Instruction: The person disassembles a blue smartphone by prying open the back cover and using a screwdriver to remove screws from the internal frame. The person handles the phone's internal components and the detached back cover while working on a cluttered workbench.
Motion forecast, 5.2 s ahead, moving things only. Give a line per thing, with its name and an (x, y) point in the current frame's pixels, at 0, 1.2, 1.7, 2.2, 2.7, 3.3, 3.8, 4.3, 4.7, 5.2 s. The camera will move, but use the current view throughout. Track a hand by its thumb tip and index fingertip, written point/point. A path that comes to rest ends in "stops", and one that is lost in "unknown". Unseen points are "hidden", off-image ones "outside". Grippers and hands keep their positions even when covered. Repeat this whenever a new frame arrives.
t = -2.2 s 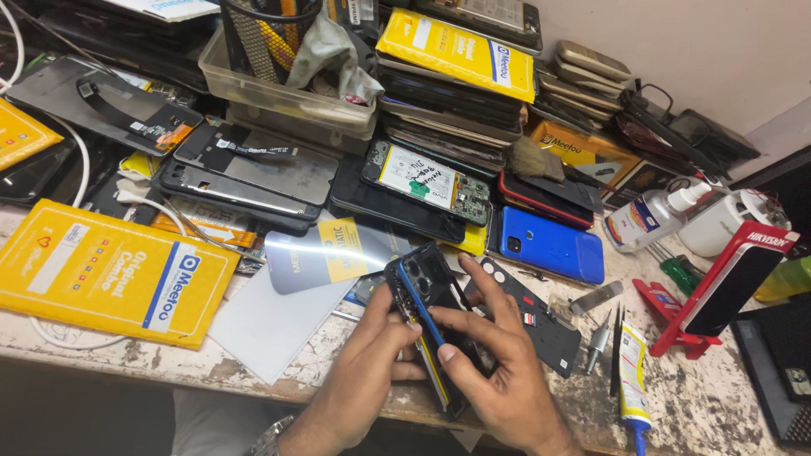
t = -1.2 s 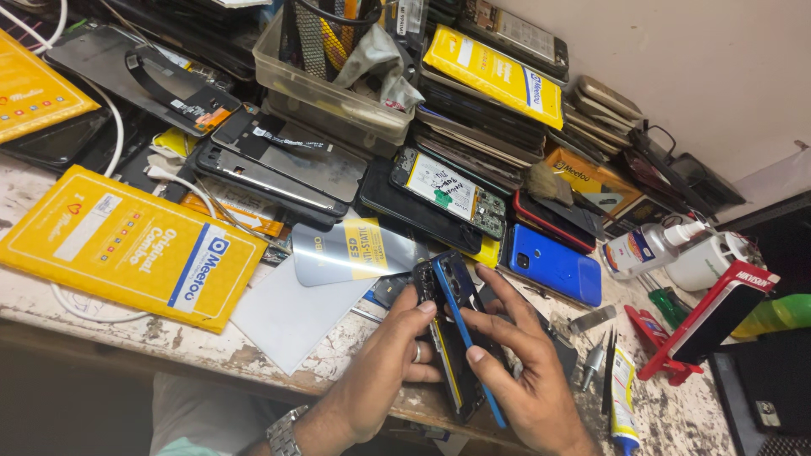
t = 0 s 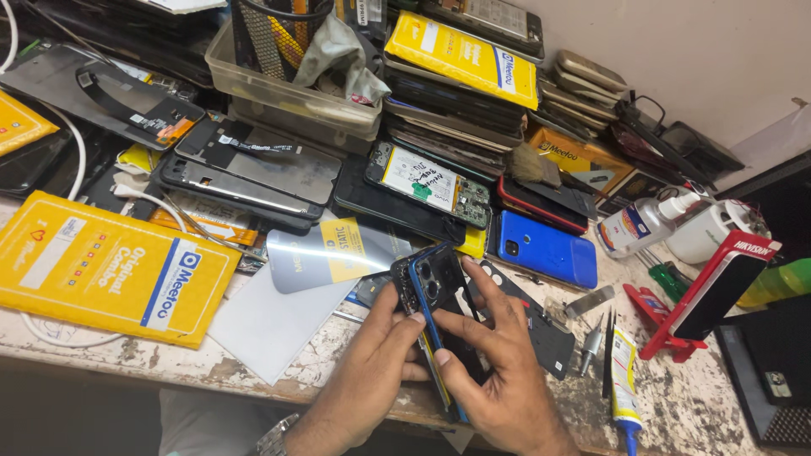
blue phone frame: (451, 327) (458, 328) (455, 331) (448, 330) (449, 326) (462, 321) (456, 322) (454, 320) (463, 327) (466, 318)
phone body with yellow-edged battery: (430, 342) (433, 344) (430, 345) (424, 341) (430, 342) (440, 346) (439, 348) (437, 343) (439, 343) (448, 345)
left hand: (414, 316)/(421, 286) (417, 315)/(426, 275) (407, 313)/(412, 276) (396, 301)/(418, 279) (397, 302)/(422, 274) (403, 301)/(424, 275) (404, 303)/(428, 273) (402, 300)/(431, 275) (403, 301)/(426, 279) (408, 298)/(428, 270)
right hand: (442, 359)/(435, 318) (448, 365)/(444, 322) (446, 367)/(437, 328) (440, 361)/(432, 322) (444, 357)/(438, 312) (459, 347)/(442, 308) (457, 351)/(444, 311) (451, 353)/(444, 311) (455, 354)/(450, 311) (465, 340)/(451, 303)

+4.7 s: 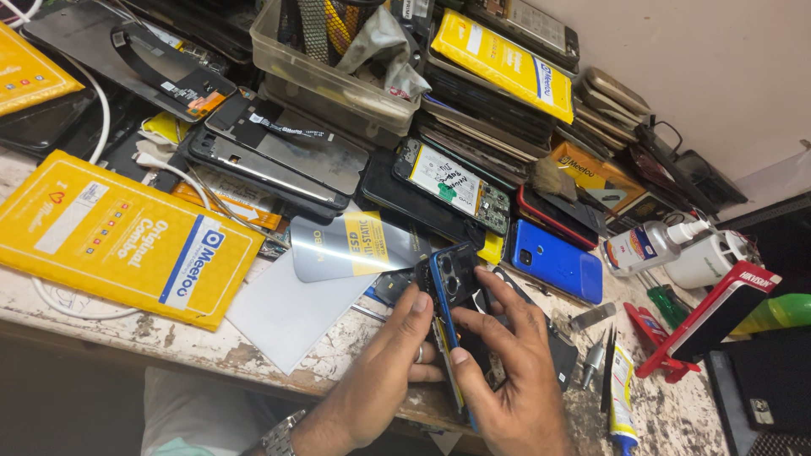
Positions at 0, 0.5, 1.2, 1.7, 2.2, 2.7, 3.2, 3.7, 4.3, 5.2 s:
blue phone frame: (469, 331) (475, 322) (479, 327) (470, 332) (473, 333) (480, 330) (476, 335) (470, 333) (465, 331) (520, 354)
phone body with yellow-edged battery: (445, 345) (454, 348) (449, 340) (445, 343) (448, 344) (448, 340) (443, 338) (442, 341) (438, 341) (441, 324)
left hand: (415, 300)/(434, 279) (421, 297)/(437, 271) (436, 313)/(436, 279) (430, 316)/(434, 278) (434, 329)/(437, 273) (441, 321)/(444, 277) (432, 316)/(433, 280) (431, 320)/(429, 275) (428, 317)/(430, 286) (420, 287)/(425, 283)
right hand: (459, 358)/(457, 314) (472, 344)/(461, 306) (475, 352)/(467, 309) (462, 359)/(453, 315) (467, 358)/(458, 315) (473, 353)/(467, 311) (464, 365)/(460, 317) (458, 360)/(457, 321) (455, 367)/(454, 334) (514, 396)/(532, 371)

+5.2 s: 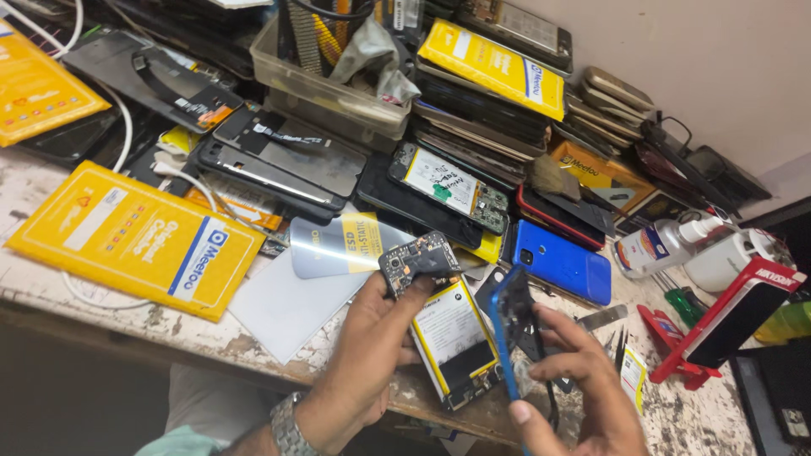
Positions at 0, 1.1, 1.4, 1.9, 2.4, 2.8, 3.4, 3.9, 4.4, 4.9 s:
blue phone frame: (523, 355) (471, 317) stops
left hand: (422, 288)/(429, 285) (430, 293)/(436, 277) (432, 292)/(434, 265) (430, 296)/(435, 274) (403, 269)/(440, 275) (403, 263)/(449, 269) (410, 266)/(449, 277) (409, 267)/(461, 272) stops
right hand: (518, 397)/(535, 371) (458, 346)/(458, 304) (458, 351)/(453, 309) (458, 349)/(453, 307) (460, 343)/(452, 304) (470, 353)/(457, 312) (465, 338)/(453, 301) (466, 337)/(458, 299) stops

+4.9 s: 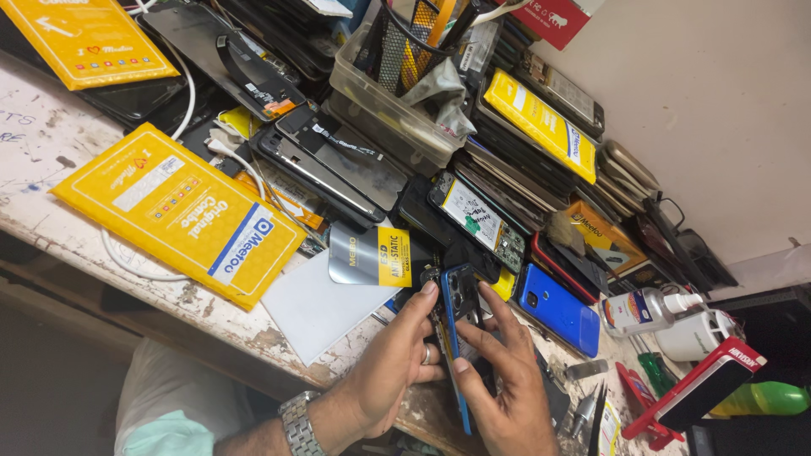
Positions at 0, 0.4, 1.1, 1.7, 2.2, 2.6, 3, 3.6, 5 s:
blue phone frame: (468, 346) (465, 345) (475, 338) (470, 327) (466, 329) (453, 331) (442, 328) (425, 328) (405, 350)
phone body with yellow-edged battery: (447, 346) (445, 345) (455, 349) (456, 344) (462, 337) (453, 338) (444, 335) (431, 337) (410, 363)
left hand: (424, 285)/(466, 300) (423, 284)/(466, 298) (428, 290)/(464, 301) (434, 298)/(465, 296) (432, 299)/(454, 304) (428, 318)/(443, 300) (411, 313)/(429, 295) (392, 303)/(415, 291) (372, 327)/(388, 308)
right hand: (461, 364)/(460, 326) (457, 366)/(457, 325) (468, 356)/(462, 317) (460, 365)/(457, 322) (454, 363)/(470, 325) (434, 367)/(474, 320) (429, 373)/(477, 312) (450, 418)/(454, 374) (473, 384)/(454, 363)

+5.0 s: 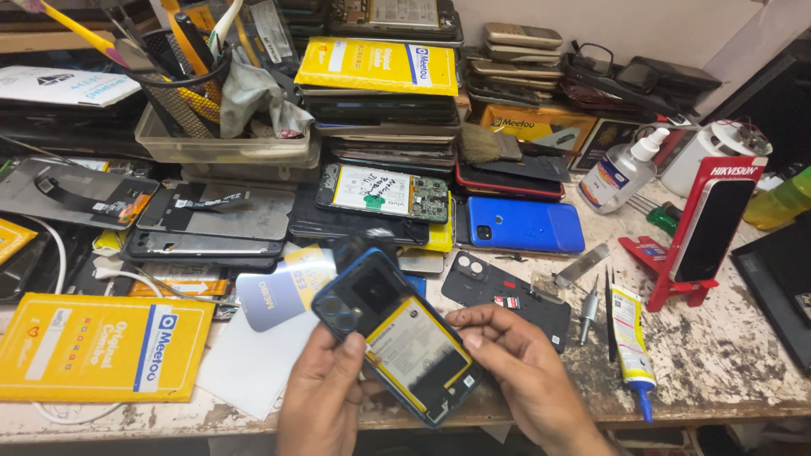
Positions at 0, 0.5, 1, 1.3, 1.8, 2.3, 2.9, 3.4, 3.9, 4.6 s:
blue phone frame: (399, 338) (423, 359) (422, 359) (422, 353) (417, 349) (426, 353) (432, 368) (435, 370) stops
phone body with yellow-edged battery: (409, 348) (430, 370) (429, 369) (428, 363) (422, 359) (428, 361) (433, 375) (435, 375) (433, 377) (430, 382)
left hand: (354, 336)/(369, 308) (380, 352)/(398, 319) (383, 354)/(400, 320) (382, 340)/(397, 305) (359, 335)/(415, 305) (362, 331)/(407, 297) (383, 341)/(449, 322) (376, 332)/(453, 326) (381, 332)/(459, 327) (378, 330)/(461, 334)
right hand: (477, 337)/(455, 325) (460, 319)/(447, 326) (453, 332)/(462, 303) (446, 326)/(448, 296) (442, 322)/(450, 296) (449, 325)/(455, 299) (465, 310)/(466, 278) (477, 326)/(486, 293) (468, 330)/(476, 290) (479, 333)/(461, 306)

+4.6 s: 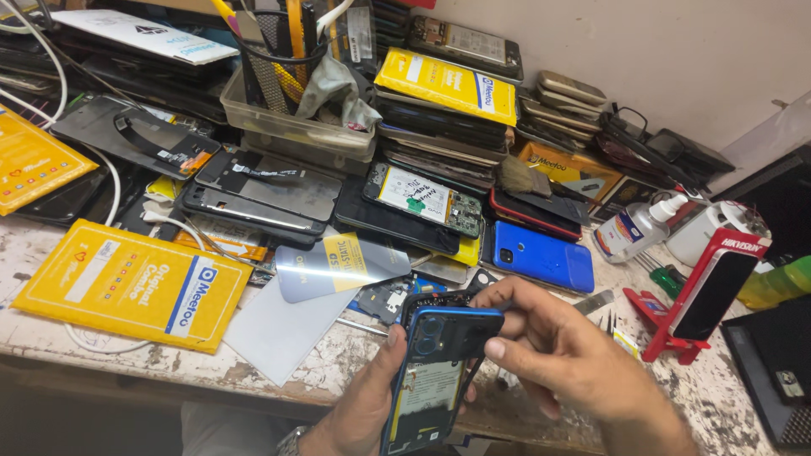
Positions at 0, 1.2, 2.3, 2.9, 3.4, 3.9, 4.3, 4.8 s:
blue phone frame: (435, 380) (445, 384) (459, 395) (443, 367) (440, 368) (429, 362) (423, 358) (419, 337)
phone body with yellow-edged battery: (430, 386) (435, 388) (447, 382) (435, 373) (435, 376) (426, 369) (422, 366) (418, 346)
left hand: (389, 327)/(465, 347) (411, 340)/(472, 361) (442, 356)/(486, 344) (396, 312)/(478, 339) (418, 323)/(472, 346) (409, 293)/(433, 315) (394, 282)/(431, 297) (379, 252)/(417, 269)
right hand: (489, 346)/(472, 319) (499, 366)/(511, 335) (492, 425)/(497, 399) (491, 311)/(499, 268) (495, 297)/(486, 294) (480, 291)/(471, 287) (465, 311)/(460, 305) (462, 330)/(456, 329)

